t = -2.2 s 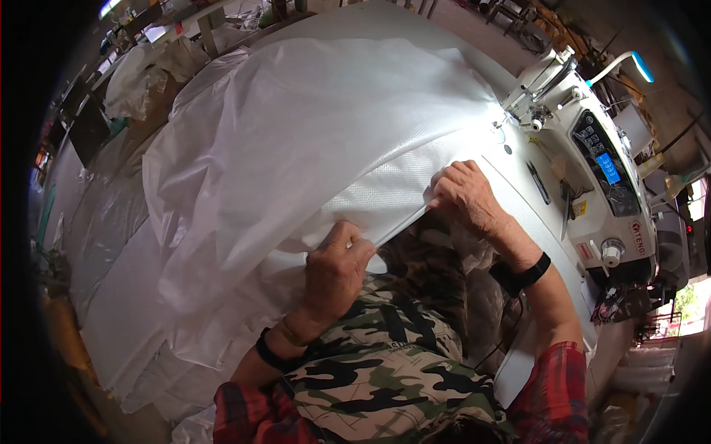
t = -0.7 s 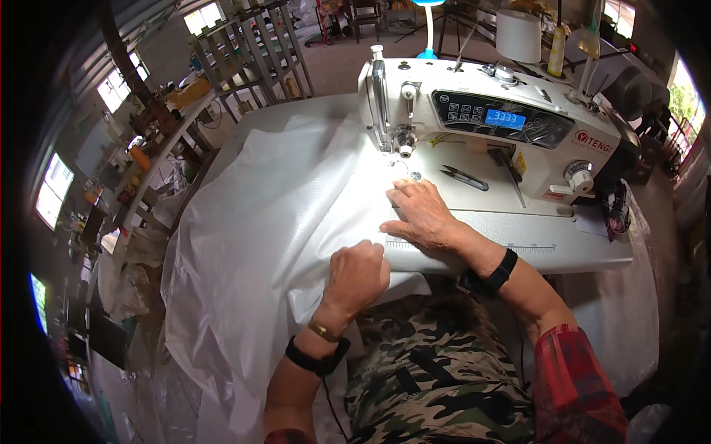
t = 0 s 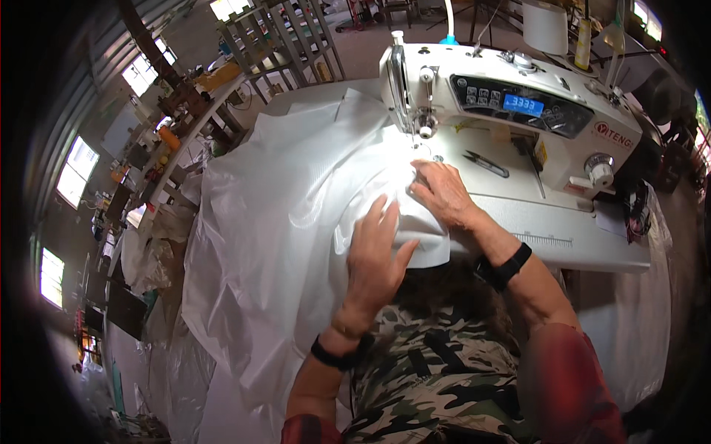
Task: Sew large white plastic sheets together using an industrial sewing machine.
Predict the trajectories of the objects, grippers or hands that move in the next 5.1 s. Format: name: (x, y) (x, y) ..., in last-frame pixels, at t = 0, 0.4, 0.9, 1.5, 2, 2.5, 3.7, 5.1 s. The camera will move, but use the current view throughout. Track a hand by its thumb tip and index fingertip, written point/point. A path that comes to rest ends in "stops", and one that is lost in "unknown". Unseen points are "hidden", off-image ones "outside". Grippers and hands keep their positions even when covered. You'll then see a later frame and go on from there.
large white plastic sheets: (294, 228) (287, 246) (303, 255) (308, 263) (310, 281) (306, 264) (305, 247) (310, 265)
left hand: (410, 242)/(398, 210) (358, 343)/(345, 337) (292, 402)/(276, 394) (253, 383)/(236, 365) (215, 375)/(207, 355) (245, 345)/(241, 346) (300, 280)/(299, 287) (394, 329)/(397, 337)
right hand: (414, 188)/(416, 168) (440, 269)/(450, 244) (432, 256)/(426, 268) (430, 304)/(409, 296) (357, 333)/(340, 329) (376, 361)/(374, 372) (387, 242)/(383, 253) (412, 368)/(421, 354)

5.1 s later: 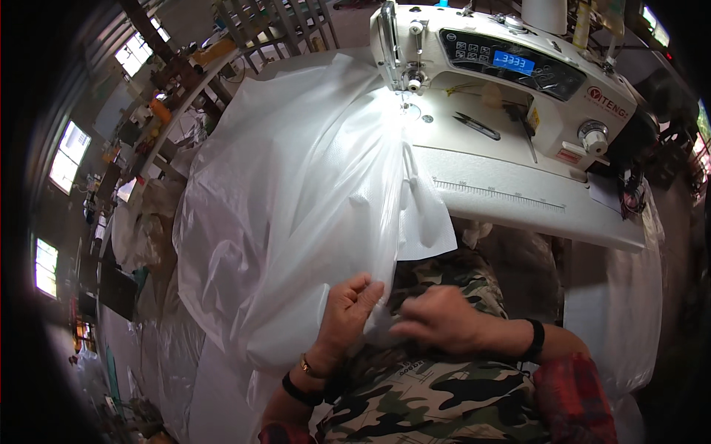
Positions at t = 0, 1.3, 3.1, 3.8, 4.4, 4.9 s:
large white plastic sheets: (294, 216) (284, 227) (279, 210) (282, 230) (278, 234) (274, 245)
left hand: (379, 286)/(383, 296) (399, 287)/(397, 239) (369, 261)/(363, 266) (371, 256)/(368, 259) (372, 260)/(370, 252) (375, 257)/(378, 263)
right hand: (398, 331)/(408, 316) (404, 251)/(400, 240) (365, 281)/(367, 275) (398, 219)/(393, 216) (386, 246)/(382, 244) (384, 239)/(379, 234)

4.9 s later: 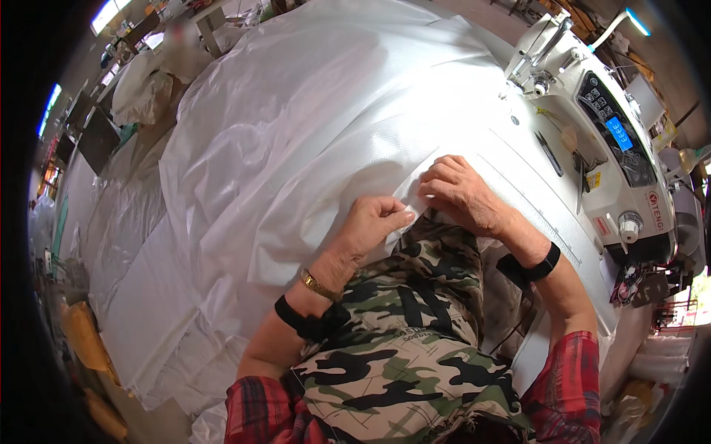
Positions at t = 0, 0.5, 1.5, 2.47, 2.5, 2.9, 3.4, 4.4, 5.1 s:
large white plastic sheets: (311, 150) (311, 156) (311, 155) (356, 91) (358, 90) (361, 78) (375, 81) (360, 80) (346, 76)
left hand: (411, 215)/(409, 221) (420, 217)/(432, 176) (418, 213)/(427, 198) (435, 181)/(428, 183) (438, 176)/(431, 179) (472, 137)/(463, 139) (461, 148)/(457, 146) (474, 119)/(467, 121) (480, 103)/(473, 101)
right hand: (430, 202)/(429, 194) (435, 208)/(433, 200) (447, 176)/(461, 157) (465, 149)/(485, 129) (465, 151)/(485, 128) (482, 138)/(487, 119) (494, 134)/(490, 122) (479, 137)/(484, 120) (477, 137)/(483, 121)

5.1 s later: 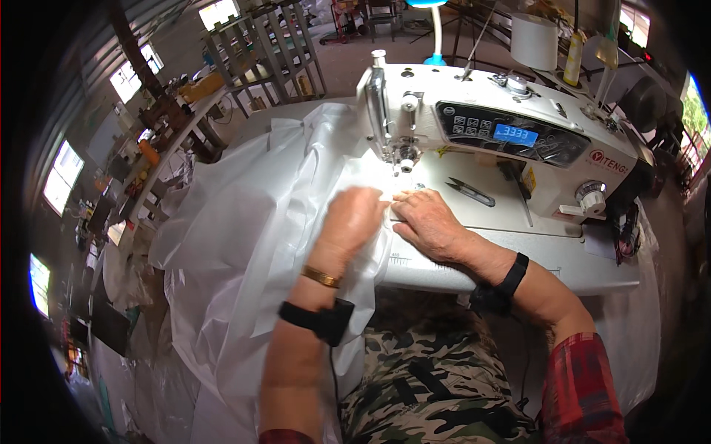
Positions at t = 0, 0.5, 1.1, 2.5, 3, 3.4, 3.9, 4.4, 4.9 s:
large white plastic sheets: (261, 250) (284, 262) (285, 301) (269, 302) (232, 304) (243, 312) (300, 310) (301, 315) (288, 323)
left hand: (379, 199)/(374, 198) (224, 212)/(204, 195) (199, 320)/(198, 313) (282, 416)/(257, 399) (129, 402)/(106, 393) (93, 336)/(69, 342) (292, 356)/(296, 345) (287, 295)/(269, 277) (303, 366)/(288, 355)
right hand: (398, 227)/(395, 206) (407, 226)/(400, 202) (443, 198)/(438, 195) (334, 350)/(331, 348) (332, 314)/(334, 309) (362, 387)/(368, 392) (383, 337)/(378, 334) (437, 326)/(446, 329) (387, 342)/(390, 325)

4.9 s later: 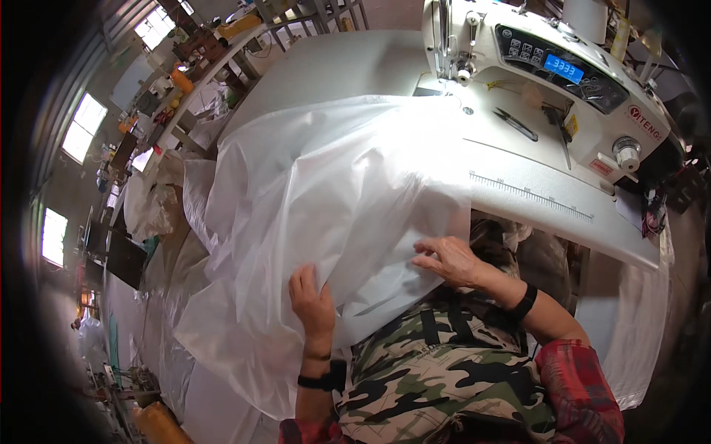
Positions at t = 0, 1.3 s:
large white plastic sheets: (317, 233) (335, 228)
left hand: (325, 282)/(312, 268) (275, 298)/(277, 290)
right hand: (415, 264)/(420, 250) (384, 273)/(375, 275)

